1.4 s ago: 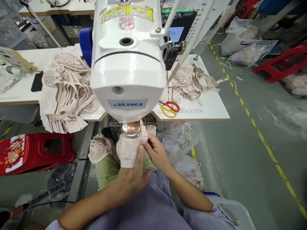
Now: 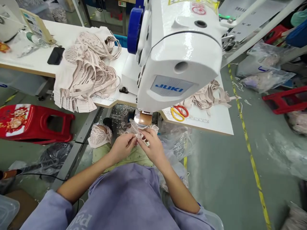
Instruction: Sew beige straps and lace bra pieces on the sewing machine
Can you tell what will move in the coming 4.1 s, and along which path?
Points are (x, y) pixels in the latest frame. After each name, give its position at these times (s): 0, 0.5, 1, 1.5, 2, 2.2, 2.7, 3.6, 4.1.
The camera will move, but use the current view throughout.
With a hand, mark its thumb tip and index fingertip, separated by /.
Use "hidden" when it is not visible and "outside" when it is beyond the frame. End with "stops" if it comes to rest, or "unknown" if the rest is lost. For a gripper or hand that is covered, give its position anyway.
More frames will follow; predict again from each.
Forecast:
red and yellow scissors: (178, 112) (178, 112) (175, 113) (153, 154) (150, 152) (151, 154) (143, 150) (181, 111) (181, 111)
beige lace bra piece: (141, 132) (142, 131) (143, 133) (139, 131) (136, 132) (136, 132) (136, 130) (128, 136) (139, 142)
left hand: (136, 138)/(136, 145) (138, 136)/(134, 143) (133, 132)/(132, 141) (132, 131)/(132, 140) (129, 134)/(129, 140) (130, 132)/(127, 140) (129, 133)/(128, 140) (134, 144)/(133, 150) (127, 148)/(143, 136)
right hand: (139, 139)/(137, 132) (141, 140)/(138, 140) (178, 114)/(178, 108) (152, 157)/(152, 147) (150, 155)/(148, 147) (150, 160)/(148, 147) (142, 152)/(141, 144) (140, 146)/(134, 144) (151, 135)/(148, 138)

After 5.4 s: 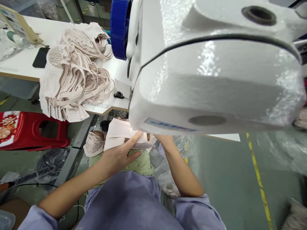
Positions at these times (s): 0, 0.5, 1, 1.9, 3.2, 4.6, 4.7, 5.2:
beige lace bra piece: (127, 136) (127, 137) (123, 137) (123, 134) (144, 149) (155, 140) (144, 137) (144, 137)
beige lace bra piece: (94, 144) (94, 144) (94, 144) (94, 144) (94, 144) (94, 144) (94, 144) (111, 155)
left hand: (138, 152)/(139, 134) (138, 151)/(139, 134) (134, 152)/(134, 132) (141, 151)/(142, 131) (144, 173)/(151, 167) (126, 148)/(128, 142) (115, 147)/(114, 143) (114, 158)/(109, 164)

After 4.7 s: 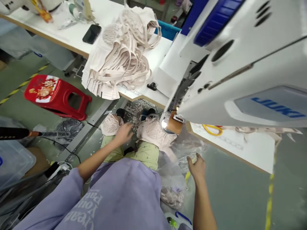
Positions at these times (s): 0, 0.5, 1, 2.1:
beige lace bra piece: (111, 124) (129, 136) (179, 168) (175, 156)
left hand: (133, 130)/(133, 126) (133, 138)/(127, 142) (176, 143)/(167, 145) (177, 152)/(177, 144)
right hand: (186, 153)/(192, 152) (133, 148)/(136, 142) (200, 156)/(198, 159) (205, 137)/(196, 129)

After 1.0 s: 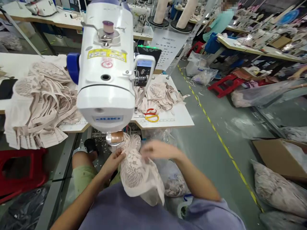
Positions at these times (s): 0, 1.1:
beige lace bra piece: (138, 174) (128, 168)
left hand: (129, 154)/(127, 158) (126, 164)/(127, 155)
right hand: (141, 155)/(145, 157) (136, 140)/(134, 134)

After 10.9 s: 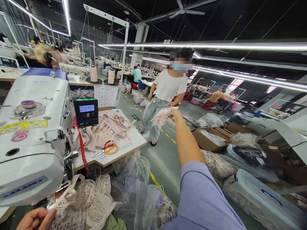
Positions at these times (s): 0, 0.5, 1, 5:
beige lace bra piece: hidden outside outside (73, 209)

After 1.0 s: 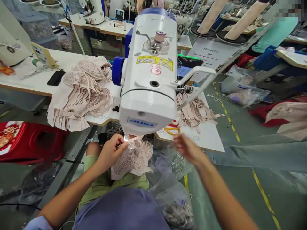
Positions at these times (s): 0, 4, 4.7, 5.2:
beige lace bra piece: (125, 160) (137, 149) (143, 189) (136, 171)
left hand: (126, 143)/(122, 145) (127, 140)/(126, 132) (141, 179)/(148, 169) (119, 168)/(114, 170)
right hand: (181, 130)/(178, 136) (141, 125)/(142, 125) (145, 144)/(147, 147) (157, 146)/(159, 149)

